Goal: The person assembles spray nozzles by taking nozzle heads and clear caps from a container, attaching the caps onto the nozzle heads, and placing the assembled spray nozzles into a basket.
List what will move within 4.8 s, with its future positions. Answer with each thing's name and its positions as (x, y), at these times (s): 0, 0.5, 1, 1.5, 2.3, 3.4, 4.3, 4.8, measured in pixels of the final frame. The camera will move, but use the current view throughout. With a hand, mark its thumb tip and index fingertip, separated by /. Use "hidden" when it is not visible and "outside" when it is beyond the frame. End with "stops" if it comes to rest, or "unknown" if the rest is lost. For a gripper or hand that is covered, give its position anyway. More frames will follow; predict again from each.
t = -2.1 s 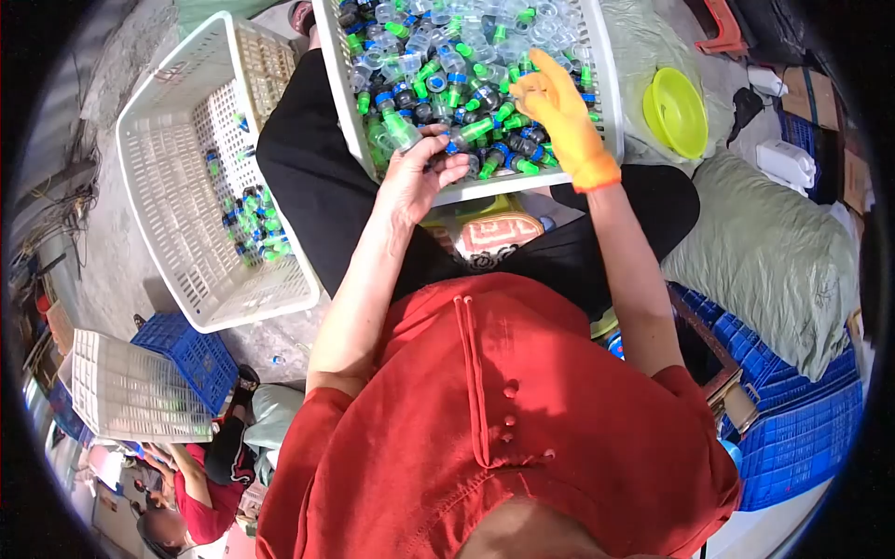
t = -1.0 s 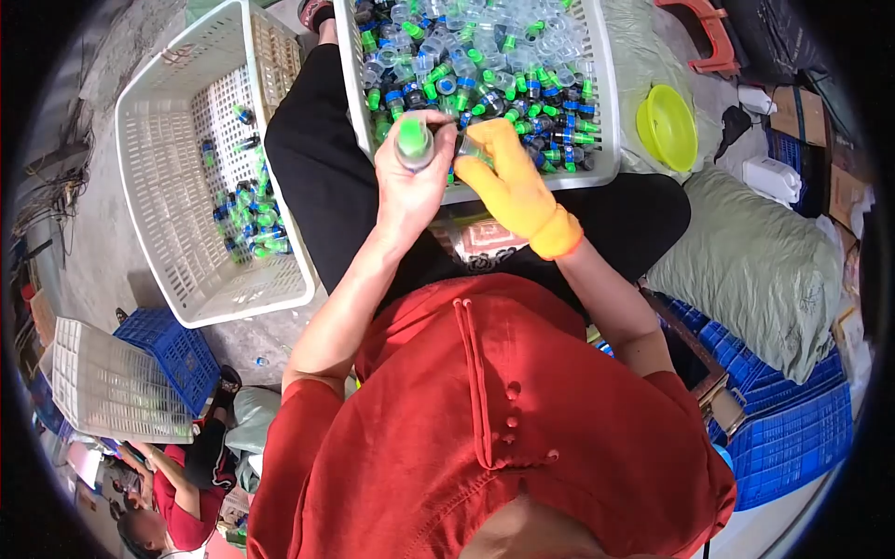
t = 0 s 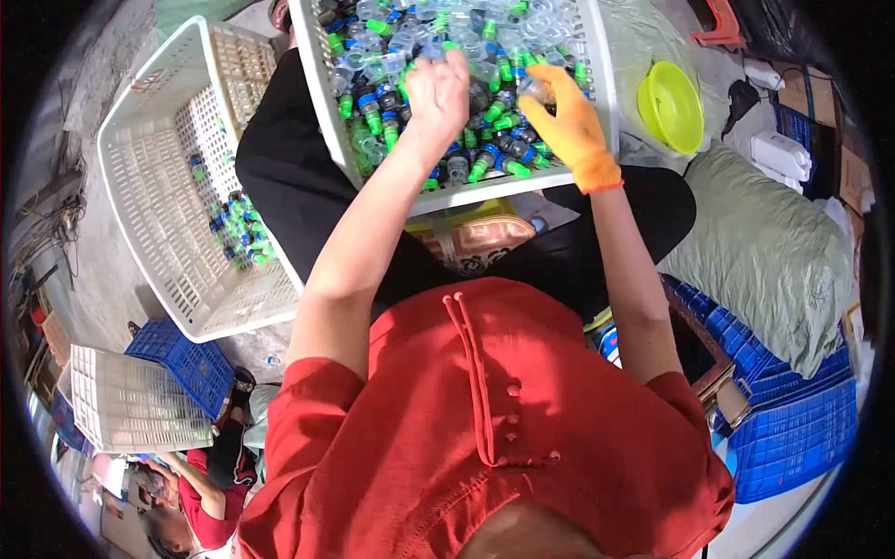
green and blue nozzle head: hidden (478, 141) (472, 225) (477, 154) (412, 111) (357, 206) (194, 232) hidden
clear plastic cap: (533, 89) (504, 147) (494, 225) (491, 156) (408, 104) (356, 206) (191, 230) hidden
green and blue nozzle head: hidden hidden hidden hidden (490, 127) (394, 175) (223, 218) hidden
clear plastic cap: hidden hidden hidden hidden (529, 134) (413, 182) hidden hidden
left hand: (454, 78)/(450, 68) (478, 114)/(476, 121) (474, 249)/(480, 210) (465, 154)/(467, 138) (460, 120)/(471, 103) (393, 175)/(384, 164) (213, 211)/(218, 219) (511, 100)/(501, 90)
right hand: (526, 101)/(534, 74) (504, 171)/(514, 135) (495, 244)/(495, 211) (482, 174)/(483, 140) (519, 153)/(528, 117) (417, 164)/(417, 181) (478, 79)/(470, 59) (592, 93)/(580, 84)

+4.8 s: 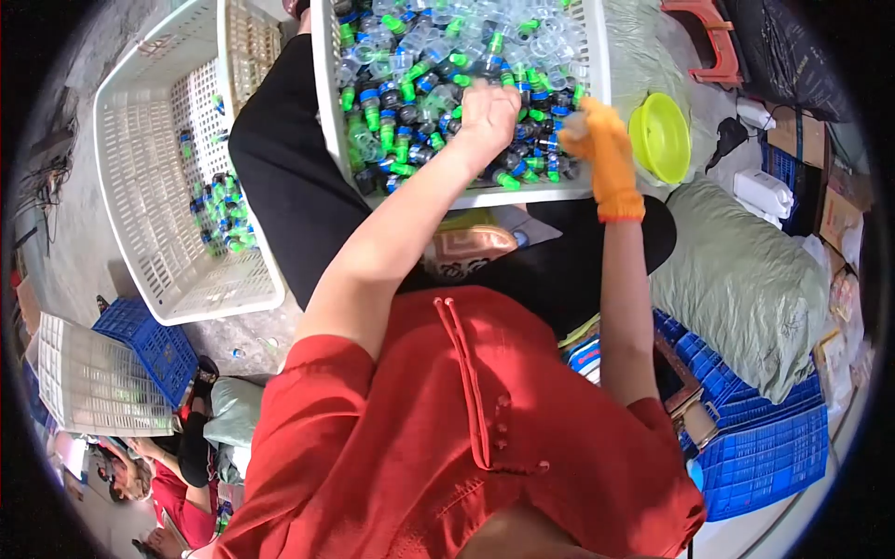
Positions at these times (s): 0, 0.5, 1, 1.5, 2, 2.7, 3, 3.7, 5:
green and blue nozzle head: hidden (499, 132) (478, 205) (483, 164) (486, 133) (421, 151) (457, 215) (325, 183) hidden
clear plastic cap: (573, 129) (535, 145) (493, 213) (494, 166) (494, 131) (421, 140) (463, 210) (326, 177) hidden
green and blue nozzle head: hidden hidden hidden hidden hidden (473, 191) (443, 186) (381, 177) hidden
clear plastic cap: hidden hidden hidden hidden (517, 54) (501, 196) (488, 232) (395, 180) hidden
left hand: (510, 114)/(502, 102) (488, 112)/(478, 114) (481, 199)/(466, 194) (480, 187)/(482, 171) (473, 138)/(471, 115) (462, 171)/(461, 184) (477, 223)/(473, 203) (358, 182)/(352, 164) (492, 186)/(495, 173)
right hand: (591, 115)/(581, 106) (546, 144)/(545, 130) (481, 221)/(482, 187) (493, 212)/(498, 205) (518, 69)/(524, 49) (493, 218)/(502, 179) (478, 251)/(478, 202) (414, 205)/(415, 175) (512, 212)/(521, 181)

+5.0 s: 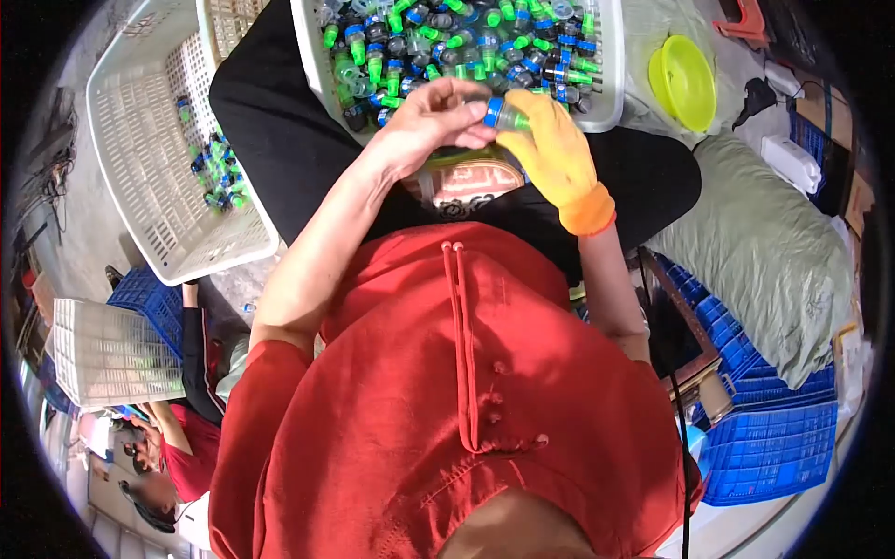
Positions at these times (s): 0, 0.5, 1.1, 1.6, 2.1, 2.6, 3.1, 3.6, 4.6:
green and blue nozzle head: (499, 113) (475, 187) (508, 75) (349, 46) (354, 77) (346, 103) (164, 168) hidden hidden
clear plastic cap: (516, 119) (488, 192) (516, 75) (346, 37) (348, 68) (343, 93) (155, 167) hidden hidden
green and blue nozzle head: hidden hidden hidden (411, 61) (413, 100) (399, 117) (238, 111) hidden hidden
clear plastic cap: hidden hidden hidden (441, 89) (429, 101) (417, 120) (254, 103) hidden hidden
left hand: (480, 105)/(486, 94) (462, 186)/(461, 154) (479, 81)/(487, 61) (386, 52)/(390, 47) (395, 80)/(410, 80) (384, 102)/(390, 93) (209, 129)/(206, 114) (216, 215)/(207, 199) (200, 32)/(187, 26)
right hand: (506, 135)/(515, 100) (471, 211)/(479, 176) (526, 100)/(532, 84) (447, 94)/(452, 73) (432, 122)/(420, 87) (407, 139)/(417, 116) (645, 138)/(643, 82) (594, 262)/(597, 259) (559, 271)/(553, 272)

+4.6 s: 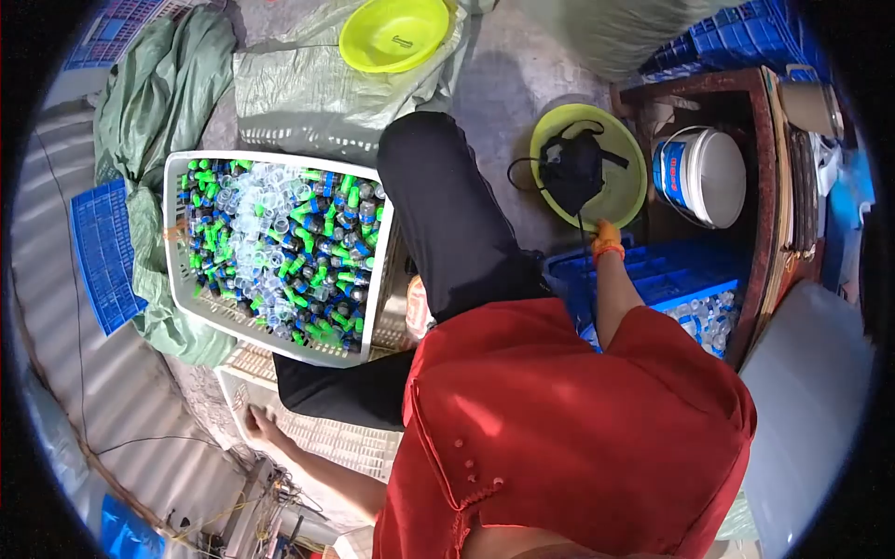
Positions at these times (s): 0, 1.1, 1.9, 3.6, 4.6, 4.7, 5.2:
lime green colander: (589, 168) (472, 96) (517, 73) (506, 259) stops
black strapped pouch: (572, 170) (520, 100) (544, 100) hidden hidden hidden hidden
clear plastic cap: hidden (505, 138) (492, 109) hidden hidden hidden hidden
left hand: (253, 406)/(248, 405) (292, 223)/(276, 210) (493, 127)/(478, 96) (314, 369)/(299, 362) (330, 358)/(317, 353) (329, 347)/(315, 343) (328, 290)/(314, 287)
right hand: (593, 218)/(593, 222) (661, 40)/(648, 22) (645, 101)/(640, 84) (284, 109)/(267, 65) (172, 550)/(121, 522) (171, 515)/(126, 486) (331, 214)/(329, 212)

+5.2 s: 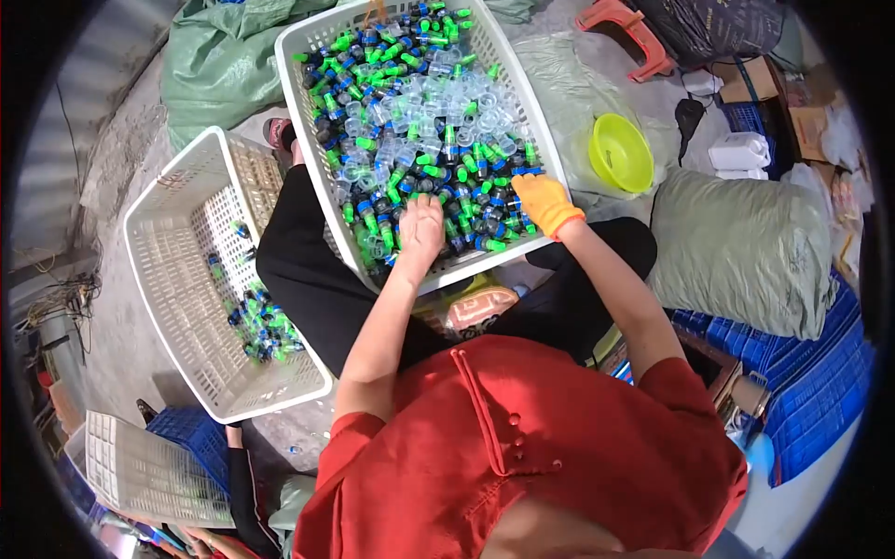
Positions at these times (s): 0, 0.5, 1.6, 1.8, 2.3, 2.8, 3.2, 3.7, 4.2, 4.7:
green and blue nozzle head: hidden hidden (421, 268) (429, 281) (404, 305) (234, 310) hidden hidden hidden hidden
clear plastic cap: hidden hidden (437, 262) (441, 278) (417, 305) hidden hidden hidden hidden hidden
green and blue nozzle head: hidden hidden hidden hidden hidden hidden hidden (414, 220) (450, 289) (437, 280)
clear plastic cap: hidden hidden hidden hidden hidden hidden (441, 171) (472, 208) (457, 288) (445, 280)
left hand: (439, 221)/(435, 205) (439, 203)/(439, 192) (407, 260)/(411, 263) (416, 261)/(420, 278) (386, 287)/(388, 303) (238, 302)/(241, 310) (394, 202)/(367, 195) (408, 210)/(392, 200) (450, 290)/(442, 267) (423, 275)/(418, 258)
right hand: (524, 192)/(523, 189) (519, 199)/(511, 186) (450, 268)/(445, 245) (448, 291)/(442, 264) (410, 320)/(403, 292) (405, 170)/(389, 149) (442, 188)/(437, 162) (471, 227)/(466, 197) (463, 300)/(456, 273) (438, 297)/(437, 269)

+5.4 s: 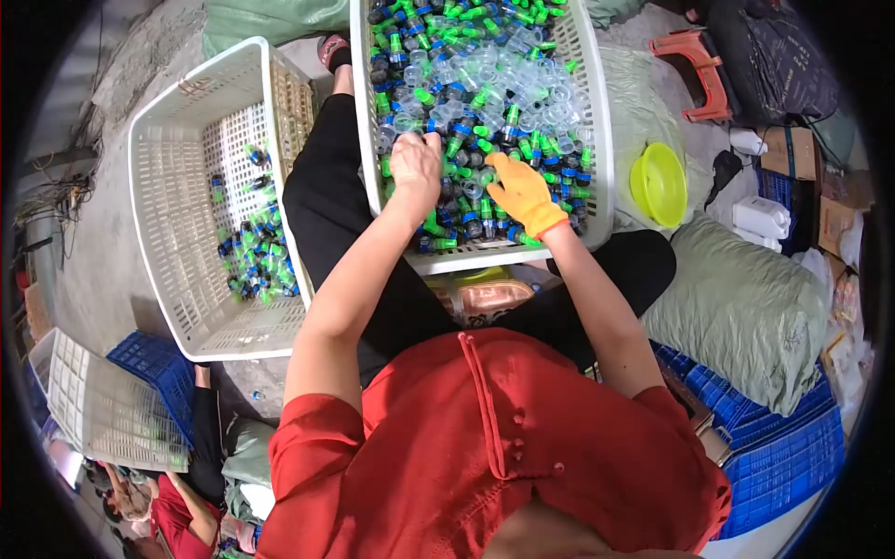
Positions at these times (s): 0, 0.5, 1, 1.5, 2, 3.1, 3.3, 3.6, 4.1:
green and blue nozzle head: (456, 201) (439, 155) (440, 165) (439, 204) (435, 211) (228, 255) hidden hidden hidden
clear plastic cap: (459, 197) (438, 148) (437, 157) (436, 197) (431, 202) (225, 251) hidden hidden hidden
green and blue nozzle head: hidden (482, 170) (496, 201) (506, 220) (504, 236) (261, 234) hidden hidden hidden
clear plastic cap: hidden (510, 194) (526, 228) (527, 227) (521, 241) (269, 230) hidden hidden hidden
clear plastic cap: hidden hidden hidden hidden hidden hidden hidden (528, 119) (544, 163)
left hand: (421, 165)/(418, 140) (474, 180)/(477, 155) (483, 177)/(481, 171) (487, 208)/(495, 185) (485, 219)/(498, 203) (255, 239)/(245, 240) (225, 253)/(229, 242) (334, 189)/(419, 171) (475, 132)/(471, 115)
right hand: (489, 186)/(490, 168) (508, 202)/(509, 179) (519, 238)/(530, 203) (508, 248)/(526, 206) (508, 261)/(512, 232) (500, 162)/(501, 143) (522, 124)/(533, 113) (526, 128)/(532, 111) (538, 173)/(543, 157)

